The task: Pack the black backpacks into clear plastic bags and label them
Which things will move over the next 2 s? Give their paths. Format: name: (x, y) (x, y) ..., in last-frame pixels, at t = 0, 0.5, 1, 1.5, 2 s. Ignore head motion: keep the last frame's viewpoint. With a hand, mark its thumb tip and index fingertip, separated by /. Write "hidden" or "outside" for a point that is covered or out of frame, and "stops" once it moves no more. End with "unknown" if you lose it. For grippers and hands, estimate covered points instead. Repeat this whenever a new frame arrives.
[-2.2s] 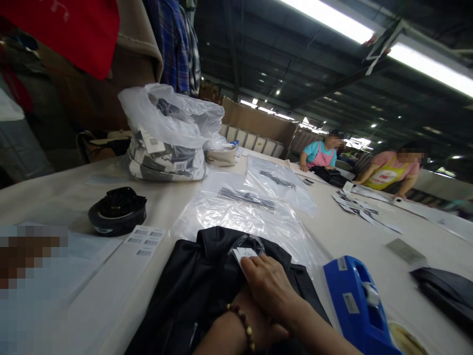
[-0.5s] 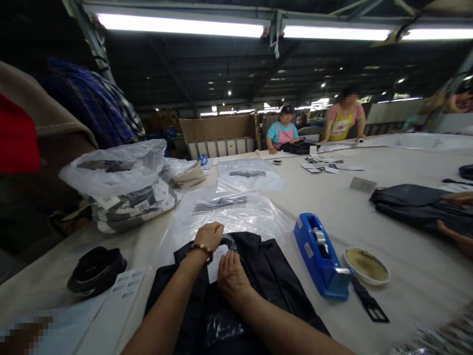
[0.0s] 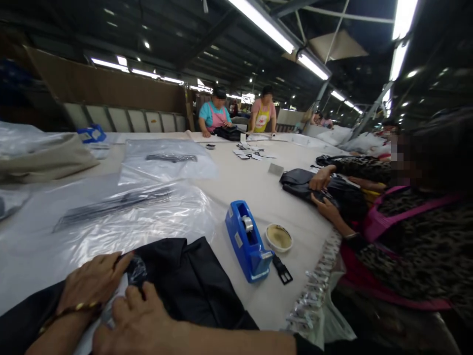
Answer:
black backpack: (148, 311) (152, 327) (156, 333) (151, 314) (152, 312)
clear plastic bag: (122, 225) (122, 225) (122, 225) (122, 225) (126, 233)
white paper tag: (107, 314) (94, 329) (94, 329) (123, 303) (124, 303)
left hand: (113, 268)/(130, 259) (130, 257)/(122, 265) (132, 256)/(108, 274) (125, 261)/(108, 285) (126, 260)/(108, 284)
right hand: (85, 349)/(104, 316) (275, 238)/(274, 237) (188, 218)/(198, 229) (139, 253)/(129, 243) (131, 237)/(139, 240)

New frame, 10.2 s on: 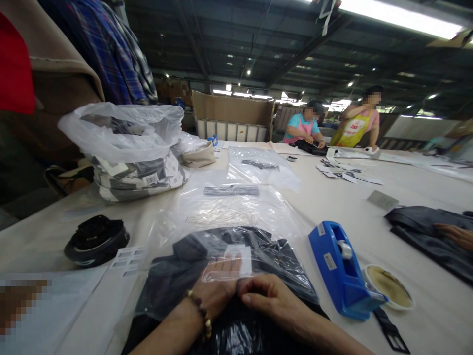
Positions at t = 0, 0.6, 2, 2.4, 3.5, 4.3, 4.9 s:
black backpack: (229, 311) (229, 311) (233, 314) (229, 290) outside outside (238, 324)
white paper tag: (238, 261) (232, 264) (226, 295) (227, 287) (224, 287) (224, 299) (220, 296)
left hand: (230, 278)/(241, 263) (222, 288)/(234, 272) (208, 269)/(208, 256) (214, 290)/(229, 271) (235, 293)/(228, 249) (228, 263)/(229, 249) (235, 233)/(226, 233)
right hand: (242, 302)/(240, 305) (251, 297)/(235, 273) (241, 317)/(230, 307) (228, 309)/(223, 286) (231, 304)/(230, 268) (234, 327)/(225, 292) (272, 334)/(256, 319)

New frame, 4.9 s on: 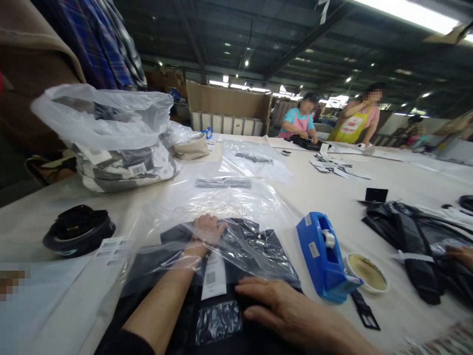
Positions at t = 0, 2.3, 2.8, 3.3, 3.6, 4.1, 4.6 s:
black backpack: (218, 306) hidden hidden outside (206, 344) outside (213, 328)
clear plastic bag: (218, 227) (216, 253) (217, 253) (193, 261) (199, 261) (202, 252) (202, 276)
left hand: (224, 223)/(215, 223) (125, 292)/(111, 273) (124, 279)/(124, 292) (96, 327)/(95, 342) (87, 351)/outside (87, 322)/(94, 307) outside

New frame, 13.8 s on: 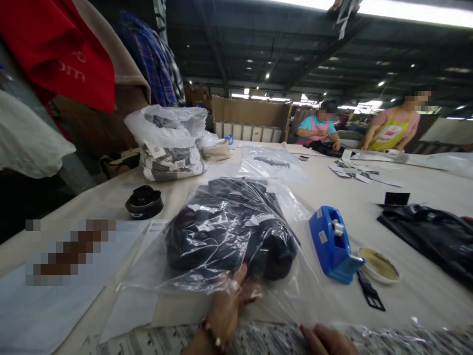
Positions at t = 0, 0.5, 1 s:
left hand: (249, 270)/(243, 271) (215, 283)/(224, 267) (208, 251)/(208, 260)

